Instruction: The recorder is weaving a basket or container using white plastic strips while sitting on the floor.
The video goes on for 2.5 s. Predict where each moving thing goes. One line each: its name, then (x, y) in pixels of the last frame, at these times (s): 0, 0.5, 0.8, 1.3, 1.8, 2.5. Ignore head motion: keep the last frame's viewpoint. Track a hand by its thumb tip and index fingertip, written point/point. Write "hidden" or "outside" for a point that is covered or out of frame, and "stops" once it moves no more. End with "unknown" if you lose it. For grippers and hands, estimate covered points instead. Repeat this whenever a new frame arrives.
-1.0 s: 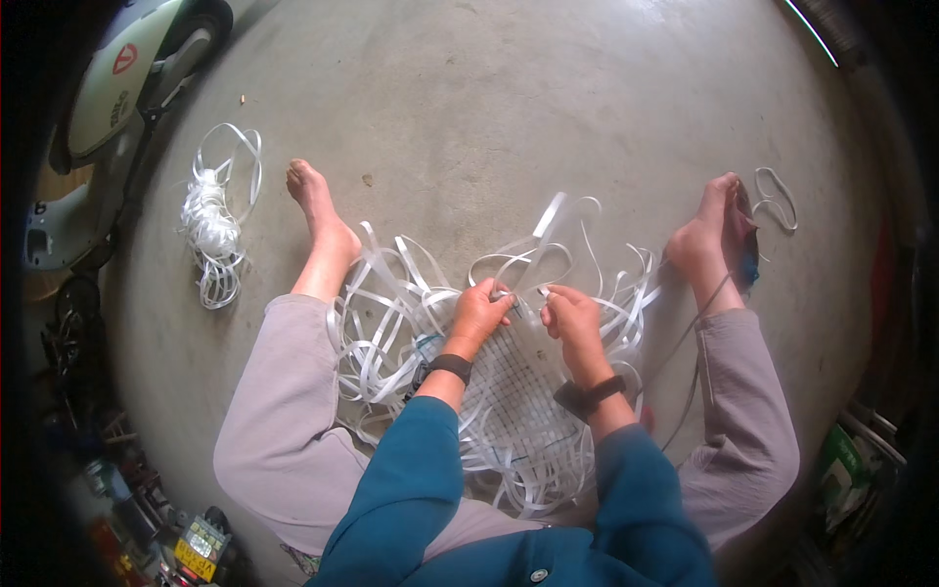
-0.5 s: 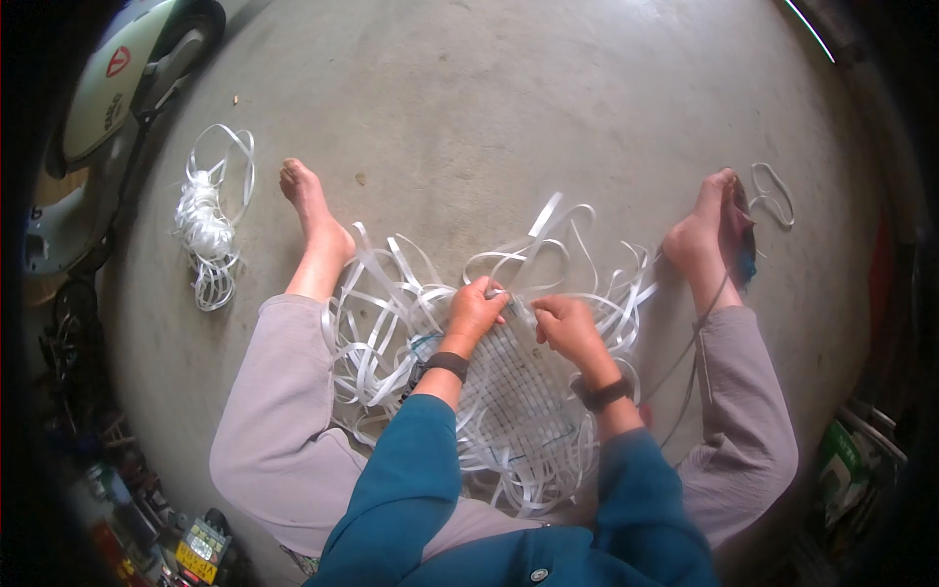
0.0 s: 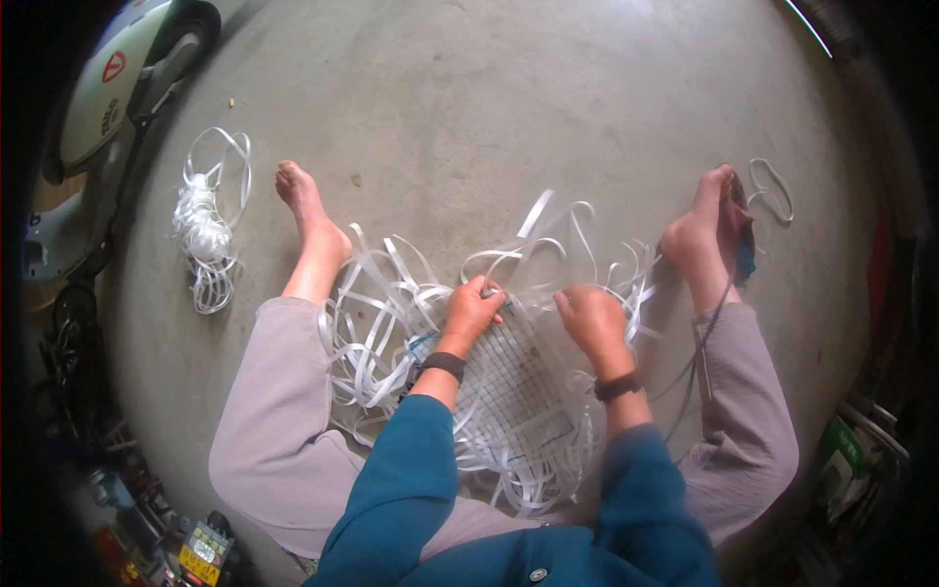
white plastic weaving strip: (555, 298) (532, 256) (530, 252) (555, 247) (536, 247) (527, 249)
right hand: (567, 298)/(575, 305) (535, 291)/(535, 292) (540, 285)/(538, 284) (553, 293)/(557, 293) (544, 288)/(546, 290) (540, 279)/(541, 276)

